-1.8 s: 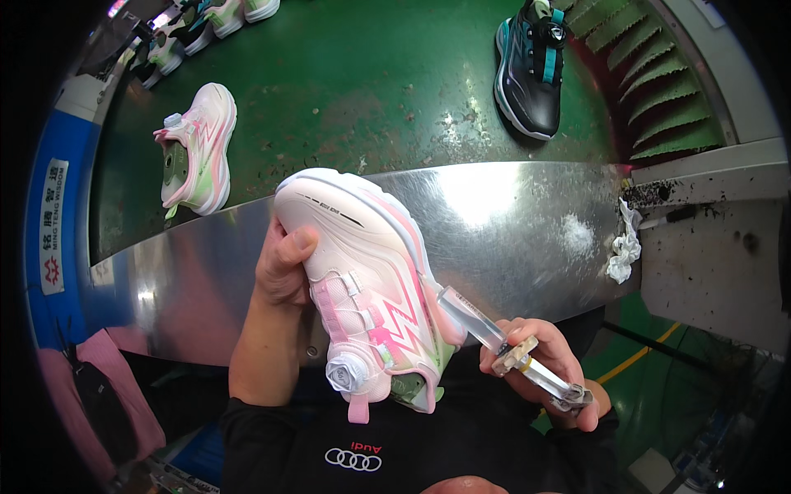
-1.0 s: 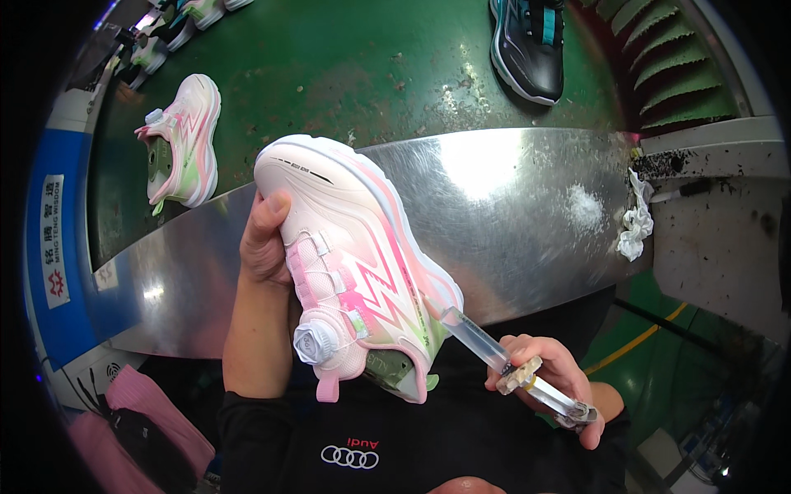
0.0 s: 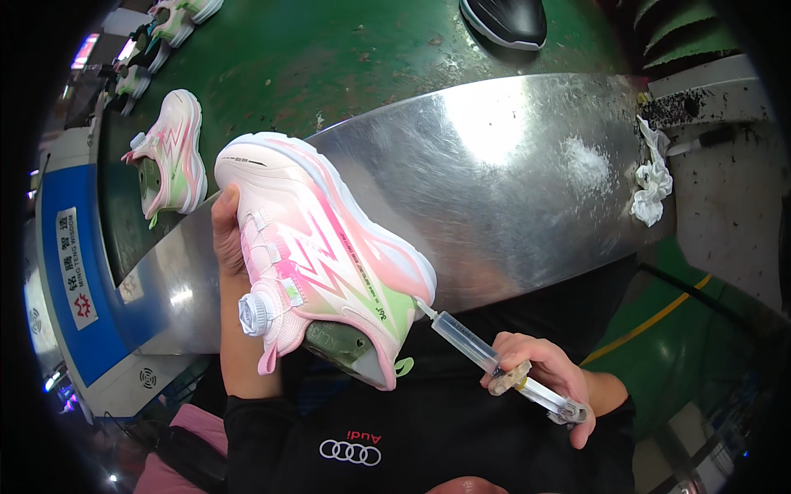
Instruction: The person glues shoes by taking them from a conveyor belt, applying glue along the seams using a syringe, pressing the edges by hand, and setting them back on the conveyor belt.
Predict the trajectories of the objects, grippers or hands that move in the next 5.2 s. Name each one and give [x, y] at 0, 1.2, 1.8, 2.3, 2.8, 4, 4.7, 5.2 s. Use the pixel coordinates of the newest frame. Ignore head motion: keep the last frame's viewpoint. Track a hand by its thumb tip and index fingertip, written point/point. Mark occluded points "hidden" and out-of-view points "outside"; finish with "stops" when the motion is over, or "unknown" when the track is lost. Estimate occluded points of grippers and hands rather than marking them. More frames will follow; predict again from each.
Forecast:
pink and white sneaker: [319, 259] [323, 311] [343, 313] [340, 313] [383, 351] [389, 368] [339, 352] [234, 301]
clear glue syringe: [501, 368] [470, 374] [455, 398] [479, 463] [557, 489] [521, 436] [557, 443] [559, 265]
left hand: [224, 187]/[276, 156] [279, 370]/[257, 322] [329, 396]/[332, 335] [376, 394]/[394, 325] [446, 358]/[479, 308] [465, 317]/[501, 276] [455, 329]/[491, 295] [298, 319]/[317, 250]
right hand: [582, 454]/[496, 359] [505, 461]/[447, 360] [487, 479]/[443, 372] outside/[472, 425] outside/[547, 460] [481, 477]/[507, 439] [496, 469]/[549, 438] [513, 292]/[571, 207]

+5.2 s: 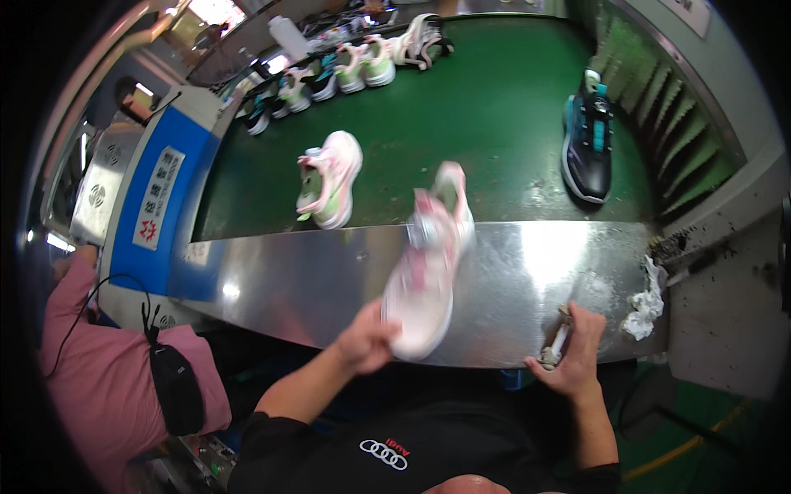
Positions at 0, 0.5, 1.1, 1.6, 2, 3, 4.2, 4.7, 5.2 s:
pink and white sneaker: [428, 266] [453, 149] stops
clear glue syringe: [559, 336] [560, 322] [556, 336] [570, 313] [573, 329] [568, 316] stops
black and teal sneaker: [588, 138] [588, 138] [561, 126] [455, 196] [386, 309] [384, 306] stops
left hand: [396, 319]/[417, 291] [583, 154]/[537, 105] [557, 98]/[541, 83] [416, 170]/[408, 148] [352, 314]/[341, 275] [342, 304]/[337, 262] [339, 301]/[330, 268] [351, 316]/[332, 282] [351, 319]/[332, 282]
right hand: [528, 358]/[574, 304] [523, 360]/[561, 307] [523, 366]/[567, 309] [525, 354]/[572, 301] [543, 362]/[578, 309] [429, 346]/[430, 303] [435, 324]/[416, 294] [445, 318]/[426, 290] [444, 316]/[427, 289]

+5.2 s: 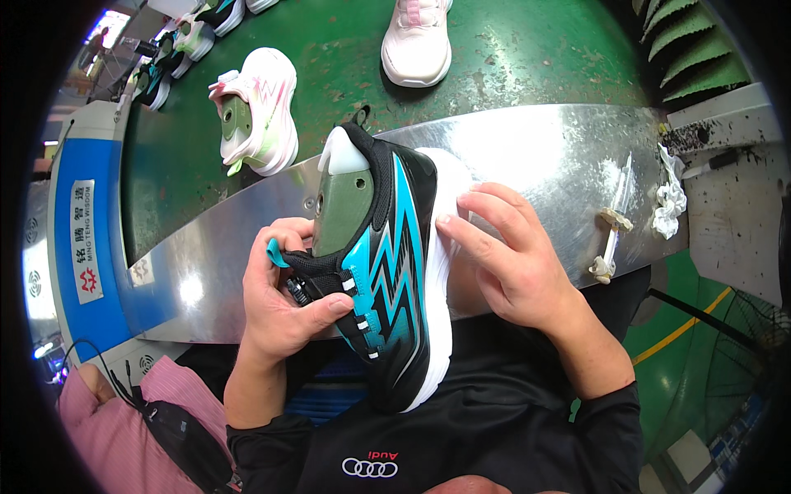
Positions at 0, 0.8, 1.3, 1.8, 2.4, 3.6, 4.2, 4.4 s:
black and teal sneaker: [381, 266] [384, 268] [375, 266] [373, 266] [372, 271] [530, 17] stops
left hand: [352, 303]/[301, 256] [353, 308]/[304, 252] [333, 298]/[291, 251] [332, 300]/[287, 253] [332, 300]/[287, 254] [248, 198]/[200, 158] [189, 153]/[172, 132] [233, 203]/[200, 170]
right hand: [476, 252]/[451, 221] [490, 255]/[445, 223] [478, 278]/[481, 267] [463, 280]/[456, 263] [476, 280]/[461, 257] [585, 309]/[588, 301] [599, 289]/[614, 268] [592, 288]/[637, 224]

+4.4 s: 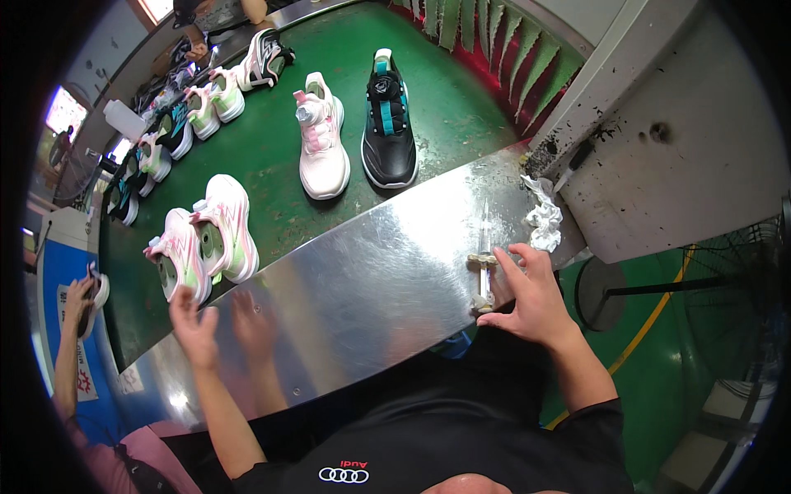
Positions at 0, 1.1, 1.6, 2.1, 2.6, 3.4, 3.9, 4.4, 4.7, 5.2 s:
clear glue syringe: [483, 262] [491, 270] [504, 309] [414, 329] [356, 363] [340, 365] [340, 354] [373, 351] [382, 358] [405, 384]
pink and white sneaker: [180, 254] [288, 307] [294, 307] [295, 346] [284, 365] [275, 370] [274, 358] [284, 343] [285, 339] [296, 337]
left hand: [210, 310]/[181, 285] [233, 319]/[222, 293] [255, 249]/[256, 242] [266, 329]/[260, 278] [291, 364]/[268, 304] [291, 367]/[261, 312] [271, 355]/[253, 299] [248, 332]/[246, 279] [237, 316]/[258, 274] [235, 305]/[254, 272]
right hand: [487, 316]/[502, 254] [476, 332]/[491, 257] [511, 376]/[506, 279] [585, 389]/[392, 294] [535, 412]/[308, 344] [507, 426]/[306, 351] [473, 419]/[334, 342] [501, 411]/[370, 334] [500, 418]/[381, 348] [514, 443]/[407, 377]

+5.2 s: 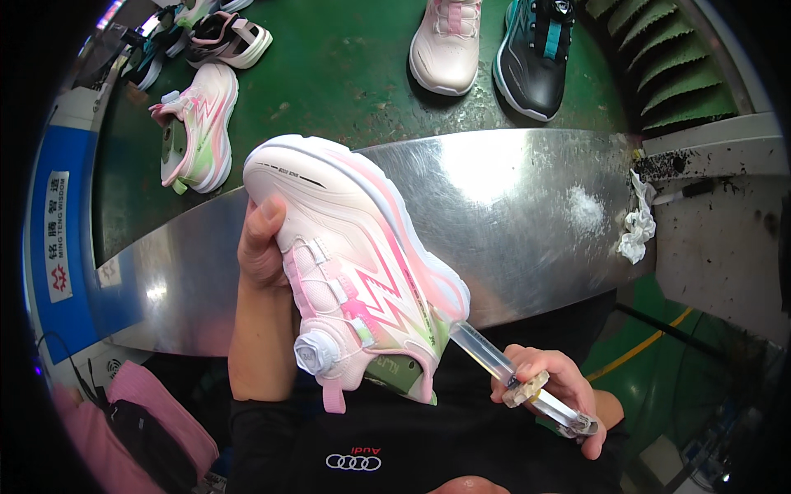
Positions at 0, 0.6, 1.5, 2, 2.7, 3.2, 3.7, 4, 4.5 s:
clear glue syringe: [515, 378] [525, 373] [491, 369] [491, 385] [528, 456] [574, 456] [561, 447] [552, 439] [531, 425]
pink and white sneaker: [355, 269] [356, 275] [333, 303] [371, 325] [398, 322] [457, 322] [463, 307] [471, 303] [480, 291]
left hand: [273, 205]/[311, 160] [267, 176]/[314, 156] [243, 325]/[251, 310] [321, 407]/[318, 345] [403, 398]/[427, 342] [473, 368]/[499, 312] [492, 348]/[509, 294] [505, 336]/[524, 290] [506, 327]/[536, 302]
right hand: [598, 461]/[514, 368] [600, 442]/[521, 364] [537, 449]/[480, 360] [526, 472]/[483, 373] outside/[517, 448] outside/[575, 456] outside/[563, 457] outside/[554, 453] [493, 479]/[528, 437]

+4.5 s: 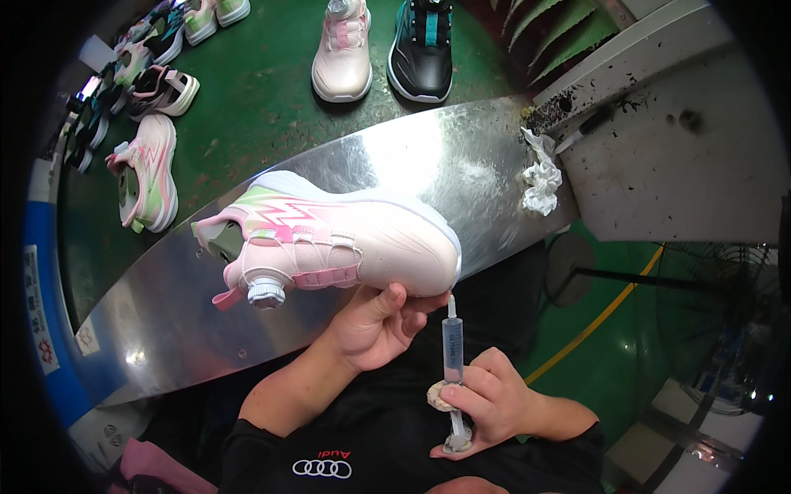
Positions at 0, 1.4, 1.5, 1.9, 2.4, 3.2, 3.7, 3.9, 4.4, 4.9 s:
clear glue syringe: [454, 380] [487, 279] [468, 257] [448, 229] [444, 228] [462, 230] [490, 252] [491, 243] [470, 221] [455, 214]
pink and white sneaker: [331, 245] [267, 300] [256, 309] [263, 58] stops
pink and white sneaker: [146, 173] [146, 173] [146, 173] [146, 173] [146, 173] [254, 241] [278, 225] [279, 220] [279, 243] [276, 253]
left hand: [391, 284]/[422, 260] [320, 373]/[345, 325] [293, 391]/[309, 335] [274, 192]/[289, 171] [124, 222]/[143, 224] [293, 325]/[312, 331] [208, 183]/[214, 206] [214, 181]/[214, 192] [207, 190]/[222, 173] [205, 204]/[230, 182]
right hand: [437, 445]/[443, 389] [442, 357]/[490, 281] [428, 322]/[468, 242] [412, 286]/[446, 210] [410, 282]/[444, 211] [432, 299]/[470, 205] [475, 320]/[504, 214] [468, 314]/[501, 215] [433, 279]/[484, 196] [413, 268]/[465, 190]

